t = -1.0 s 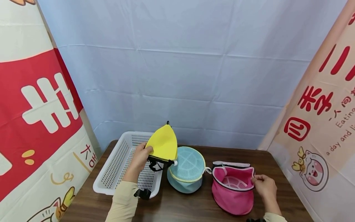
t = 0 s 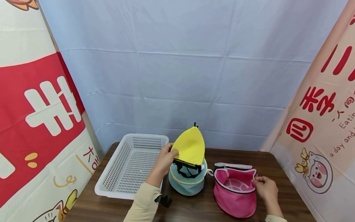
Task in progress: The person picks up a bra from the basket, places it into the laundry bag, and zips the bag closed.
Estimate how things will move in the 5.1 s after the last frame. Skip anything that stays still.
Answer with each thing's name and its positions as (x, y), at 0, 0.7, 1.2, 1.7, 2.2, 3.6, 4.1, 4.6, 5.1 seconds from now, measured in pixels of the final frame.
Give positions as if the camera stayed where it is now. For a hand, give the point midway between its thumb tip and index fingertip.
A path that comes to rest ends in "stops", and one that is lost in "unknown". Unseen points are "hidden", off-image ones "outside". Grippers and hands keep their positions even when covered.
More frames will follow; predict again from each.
yellow bra with black straps: (189, 149) (200, 149) (209, 151) (214, 153) (219, 152) (228, 166) (232, 172) (233, 174) (234, 179)
left hand: (182, 149) (193, 150) (201, 153) (207, 156) (212, 155) (220, 164) (223, 166) (225, 167) (227, 171)

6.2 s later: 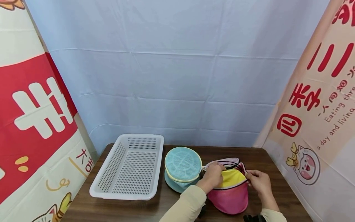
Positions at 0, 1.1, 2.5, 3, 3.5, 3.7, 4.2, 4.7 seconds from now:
left hand: (227, 172) (230, 176) (223, 179) (214, 183) (213, 185) (214, 183) (216, 174) (218, 169)

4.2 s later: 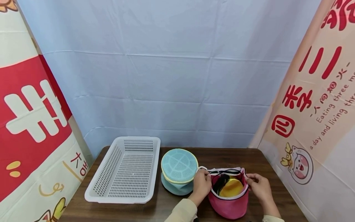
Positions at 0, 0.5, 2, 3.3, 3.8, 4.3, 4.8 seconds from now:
yellow bra with black straps: (230, 187) (230, 187) (225, 185) (220, 185) stops
left hand: (213, 175) (214, 171) stops
right hand: (250, 177) (251, 179) (232, 178) (221, 186) (222, 184) (229, 177) (227, 183)

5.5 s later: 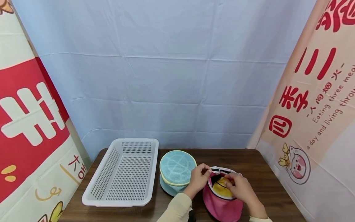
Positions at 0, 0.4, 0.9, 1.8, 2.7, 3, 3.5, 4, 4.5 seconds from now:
pink mesh laundry bag: (223, 197) (223, 197) (223, 197) (223, 196) (223, 195) (224, 193) (225, 189) stops
right hand: (229, 180) (234, 173) (239, 167) (239, 174) (241, 171) (244, 168) (242, 168) (246, 165) (250, 164)

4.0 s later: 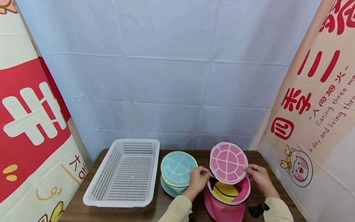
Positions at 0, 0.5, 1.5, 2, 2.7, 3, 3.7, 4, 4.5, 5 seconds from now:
right hand: (247, 167) (251, 166) (254, 164) (255, 164) (253, 166) (254, 168) (253, 172) (251, 176) (251, 181) (253, 171)

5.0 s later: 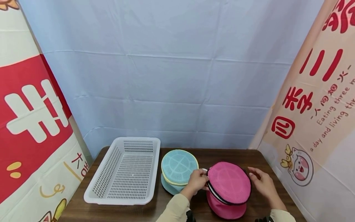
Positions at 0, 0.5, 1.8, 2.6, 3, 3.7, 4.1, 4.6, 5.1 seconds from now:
left hand: (214, 176) (214, 177) (211, 172) (218, 165) (217, 168) (217, 167) (216, 166) (213, 163) (216, 168)

